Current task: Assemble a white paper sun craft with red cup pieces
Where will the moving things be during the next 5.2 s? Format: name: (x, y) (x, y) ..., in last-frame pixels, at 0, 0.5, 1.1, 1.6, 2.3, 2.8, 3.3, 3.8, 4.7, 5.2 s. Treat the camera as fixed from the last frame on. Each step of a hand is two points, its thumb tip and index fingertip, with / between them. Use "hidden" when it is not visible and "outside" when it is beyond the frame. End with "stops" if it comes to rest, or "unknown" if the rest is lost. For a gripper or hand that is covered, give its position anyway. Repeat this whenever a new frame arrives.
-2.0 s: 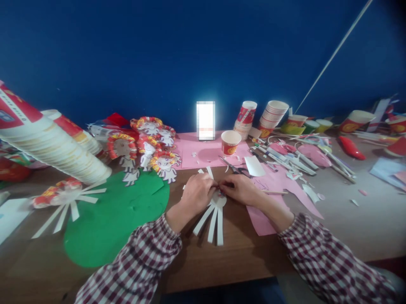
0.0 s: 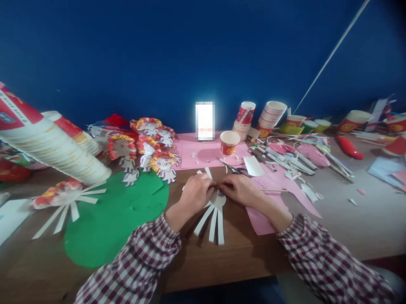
white paper cup cut into sun rays: (214, 205) (214, 204) (212, 202) (211, 203) (211, 203) (212, 204) (212, 203) (211, 202) (215, 206) (223, 207)
left hand: (214, 187)/(216, 188) (212, 186)/(213, 186) (210, 184)/(210, 185) (210, 185)/(211, 185) (211, 186)/(212, 186) (213, 187)/(214, 187) (214, 186)/(216, 185) (204, 173)/(203, 171) (211, 174)/(210, 170) (213, 177)/(215, 178)
right hand: (221, 186)/(222, 190) (225, 184)/(220, 183) (225, 183)/(221, 183) (223, 181)/(222, 181) (225, 178)/(221, 176) (225, 178)/(221, 175) (226, 178)/(225, 178) (226, 178)/(227, 178) (226, 176)/(226, 176) (226, 176)/(224, 176)

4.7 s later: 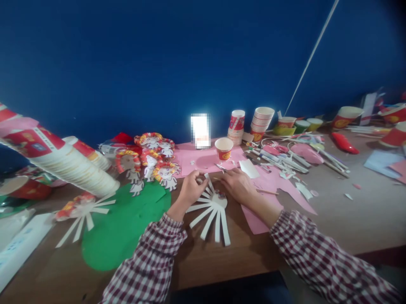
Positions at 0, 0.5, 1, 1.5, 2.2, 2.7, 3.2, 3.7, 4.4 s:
white paper cup cut into sun rays: (214, 209) (221, 209) (221, 207) (218, 214) (217, 219) (216, 222) (215, 221) (212, 223) (212, 223)
thin wooden stick: (256, 189) (254, 191) (253, 191) (253, 192) (255, 190) (250, 182) stops
left hand: (208, 179)/(207, 175) (210, 182)/(212, 182) (210, 177)/(211, 180) (210, 182)/(215, 182) (214, 183)/(216, 185) (214, 184)/(217, 187) (215, 187)/(217, 186) (213, 188)/(214, 189) (214, 188)/(213, 188)
right hand: (222, 180)/(222, 180) (222, 180)/(220, 180) (220, 183)/(219, 185) (221, 181)/(217, 180) (221, 181)/(218, 183) (218, 184)/(216, 184) stops

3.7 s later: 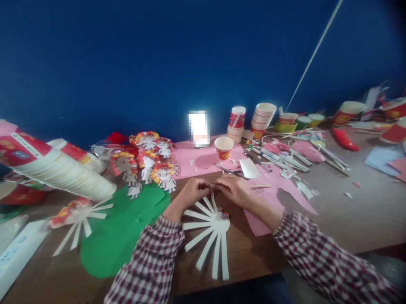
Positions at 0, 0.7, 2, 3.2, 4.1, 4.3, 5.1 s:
left hand: (213, 190)/(214, 191) (214, 190)/(214, 190) (213, 183)/(209, 193) (214, 187)/(213, 192) (219, 190)/(219, 193) (214, 188)/(213, 192) (213, 190)/(215, 178)

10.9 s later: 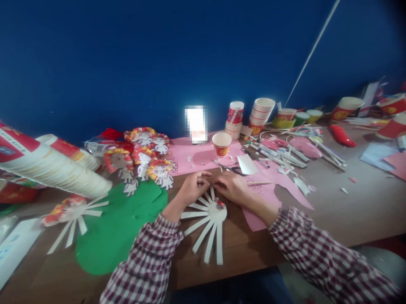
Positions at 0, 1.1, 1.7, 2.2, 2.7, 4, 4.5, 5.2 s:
left hand: (212, 184)/(211, 176) (213, 187)/(210, 175) (202, 175)/(203, 170) (219, 226)/(212, 193) (214, 222)/(212, 188) (211, 185)/(213, 176) (211, 186)/(212, 175) (211, 183)/(211, 174)

